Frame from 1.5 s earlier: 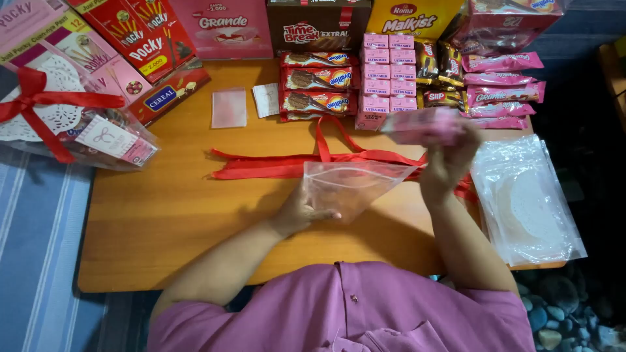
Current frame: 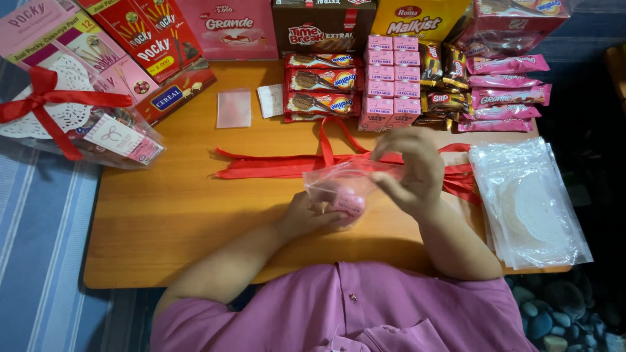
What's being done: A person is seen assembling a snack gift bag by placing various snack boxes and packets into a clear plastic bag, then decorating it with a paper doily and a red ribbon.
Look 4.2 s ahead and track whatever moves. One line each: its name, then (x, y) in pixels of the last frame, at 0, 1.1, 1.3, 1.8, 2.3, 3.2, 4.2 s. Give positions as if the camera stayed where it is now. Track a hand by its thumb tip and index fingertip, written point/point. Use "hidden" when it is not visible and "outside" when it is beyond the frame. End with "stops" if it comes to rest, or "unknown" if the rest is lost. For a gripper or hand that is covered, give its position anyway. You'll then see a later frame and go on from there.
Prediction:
clear plastic zip bag: (344, 191) (346, 149) (349, 152) (342, 145) (335, 151) (332, 154) (342, 163)
pink Ultra Milk carton: (347, 204) (344, 184) (346, 186) (345, 180) (343, 184) (336, 187) (342, 191)
left hand: (352, 221)/(345, 196) (330, 201)/(325, 178) (327, 200)/(324, 184) (329, 196)/(328, 169) (328, 186)/(333, 175) (321, 180)/(328, 159) (331, 190)/(336, 168)
right hand: (370, 172)/(377, 151) (347, 204)/(347, 170) (347, 208)/(346, 170) (348, 194)/(350, 168) (347, 195)/(345, 171) (348, 199)/(351, 178) (368, 197)/(371, 176)

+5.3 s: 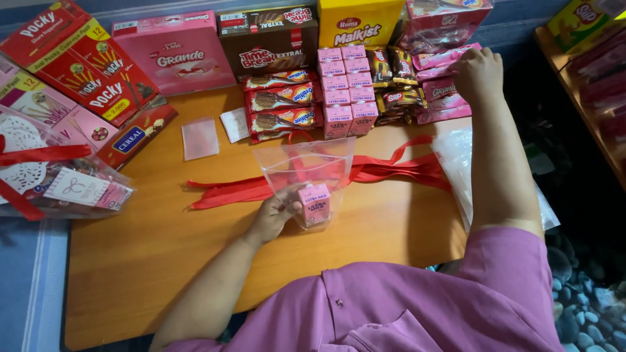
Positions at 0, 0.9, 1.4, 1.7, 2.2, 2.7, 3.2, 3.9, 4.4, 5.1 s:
clear plastic zip bag: (307, 178) (309, 179) (307, 175) (313, 182) (312, 190) (312, 189) (312, 192) (316, 191) (317, 189) (314, 181)
pink Grande wafer packet: (445, 69) (436, 59) (406, 98) (417, 105) (382, 129) (326, 158) (327, 177) (322, 184) stops
left hand: (300, 204)/(307, 186) (299, 204)/(306, 187) (297, 203)/(304, 186) (299, 206)/(307, 189) (309, 212)/(311, 191) (304, 212)/(309, 190) (305, 212)/(311, 191) (305, 213)/(312, 191) (310, 220)/(316, 194) (311, 216)/(316, 190)
right hand: (451, 66)/(452, 66) (439, 50)/(476, 31) (365, 115)/(517, 68) (397, 121)/(466, 90) (372, 140)/(426, 117) (329, 167)/(329, 145) (324, 185)/(322, 168) (331, 175)/(327, 173) (324, 184)/(327, 175) (310, 201)/(328, 174)

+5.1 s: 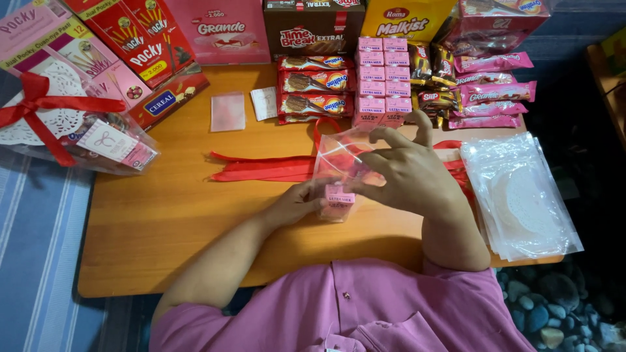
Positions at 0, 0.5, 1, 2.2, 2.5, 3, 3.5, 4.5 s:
clear plastic zip bag: (343, 170) (341, 172) (344, 168) (280, 128) (269, 123) (251, 118) (301, 139) (346, 161)
pink Ultra Milk carton: (337, 201) (337, 203) (337, 200) (297, 169) (288, 164) (277, 160) (306, 179) (329, 197)
pink Grande wafer packet: (354, 170) (355, 169) (353, 169) (298, 125) (282, 121) (264, 117) (316, 135) (352, 163)
red Ovaltine biscuit packet: (314, 82) (314, 82) (314, 82) (314, 82) (314, 82) (304, 83) (349, 75) (410, 112)
left hand: (335, 204)/(344, 179) (329, 203)/(337, 179) (323, 200)/(329, 184) (294, 173)/(281, 151) (285, 166)/(269, 148) (277, 160)/(262, 149) (302, 182)/(295, 161) (324, 202)/(323, 182)
right hand: (343, 187)/(365, 163) (345, 178)/(354, 153) (364, 174)/(376, 96) (375, 104)/(373, 95) (333, 118)/(335, 101) (331, 113)/(323, 91) (363, 77)/(369, 53) (424, 104)/(443, 120)

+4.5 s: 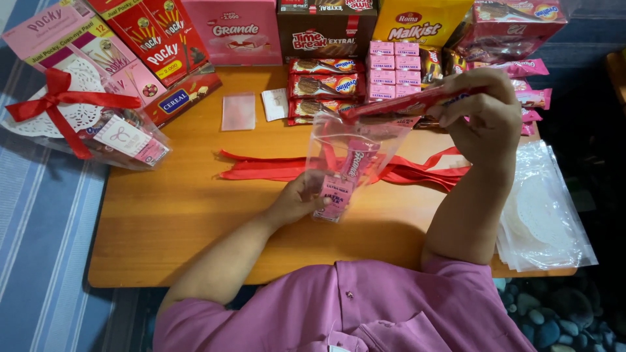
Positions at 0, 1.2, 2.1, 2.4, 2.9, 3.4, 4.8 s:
clear plastic zip bag: (352, 161) (354, 180) (356, 182) (355, 183) (360, 192) (360, 186) (366, 178)
pink Ultra Milk carton: (334, 197) (342, 206) stops
pink Grande wafer packet: (358, 163) (369, 180) (371, 184) (370, 188) (371, 198) (373, 191) (378, 186)
red Ovaltine biscuit packet: (406, 104) hidden (364, 154) (355, 164) (353, 179) (361, 171) (355, 168)
left hand: (328, 201)/(329, 181) (341, 218)/(342, 181) (340, 213)/(336, 170) (341, 214)/(339, 170) (348, 228)/(351, 185) (344, 217)/(345, 175) (342, 217)/(343, 180)
right hand: (430, 106)/(449, 122) (369, 153)/(371, 143) (370, 161)/(365, 148) (369, 166)/(368, 160) (379, 186)/(374, 185) (379, 174)/(371, 151) (379, 159)/(377, 139)

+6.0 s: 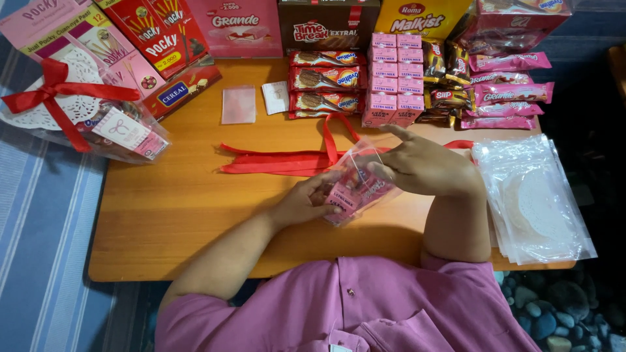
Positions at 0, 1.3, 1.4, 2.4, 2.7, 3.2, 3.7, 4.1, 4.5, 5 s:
clear plastic zip bag: (358, 183) (347, 159) (343, 159) (342, 152) (344, 149) (342, 143) (349, 148) (346, 148) (346, 149) (351, 156)
pink Ultra Milk carton: (340, 202) (336, 198) (336, 195) (342, 190) stops
pink Grande wafer packet: (373, 191) (358, 161) (354, 157) (354, 149) (356, 145) (357, 140) (361, 145) (358, 148) (358, 149) (359, 158)
red Ovaltine biscuit packet: (354, 178) (334, 160) (331, 156) (330, 148) (333, 143) (332, 139) (337, 145) (335, 149) (334, 151) (335, 157)
left hand: (343, 217)/(344, 179) (344, 207)/(338, 172) (342, 205)/(334, 171) (338, 181)/(339, 163) (336, 190)/(338, 163) (340, 194)/(331, 158) (344, 200)/(337, 180) (343, 198)/(338, 177) (338, 197)/(334, 177) (335, 198)/(333, 180)
right hand: (370, 170)/(377, 174) (447, 109)/(442, 96) (411, 130)/(414, 116) (341, 185)/(352, 165) (341, 184)/(357, 164) (343, 178)/(360, 163) (349, 182)/(366, 162) (343, 184)/(363, 163) (346, 188)/(362, 162) (356, 194)/(365, 159)

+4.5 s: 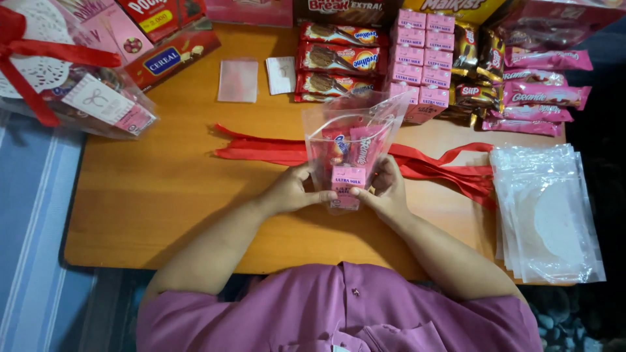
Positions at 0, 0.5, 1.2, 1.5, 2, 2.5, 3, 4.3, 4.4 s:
clear plastic zip bag: (352, 147) (356, 154) (357, 154) (350, 160) (344, 154) (345, 150) (343, 152) (354, 163) (356, 165)
pink Ultra Milk carton: (347, 186) (347, 189) (349, 191) (348, 189) (341, 187) (342, 186) (341, 186) (348, 198) (350, 199)
pink Grande wafer packet: (365, 149) (365, 157) (369, 155) (364, 161) (359, 155) (362, 152) (360, 151) (369, 161) (370, 164)
red Ovaltine biscuit packet: (338, 148) (339, 154) (343, 154) (341, 160) (334, 150) (337, 147) (336, 147) (344, 158) (345, 160)
brown and gold Siip snack packet: (491, 54) (491, 54) (491, 54) (491, 54) (491, 54) (491, 54) (489, 46) (435, 93) (428, 96)
left hand: (338, 200)/(336, 176) (335, 199)/(335, 179) (340, 206)/(340, 178) (336, 205)/(338, 184) (331, 192)/(335, 178) (335, 188)/(341, 166) (331, 189)/(339, 159) (340, 198)/(344, 178) (343, 198)/(348, 180)
right hand: (348, 190)/(368, 162) (358, 196)/(372, 158) (366, 188)/(369, 158) (354, 205)/(365, 168) (449, 126)/(419, 125) (494, 59)/(511, 47) (472, 69)/(487, 46) (458, 110)/(487, 72) (453, 110)/(478, 73)

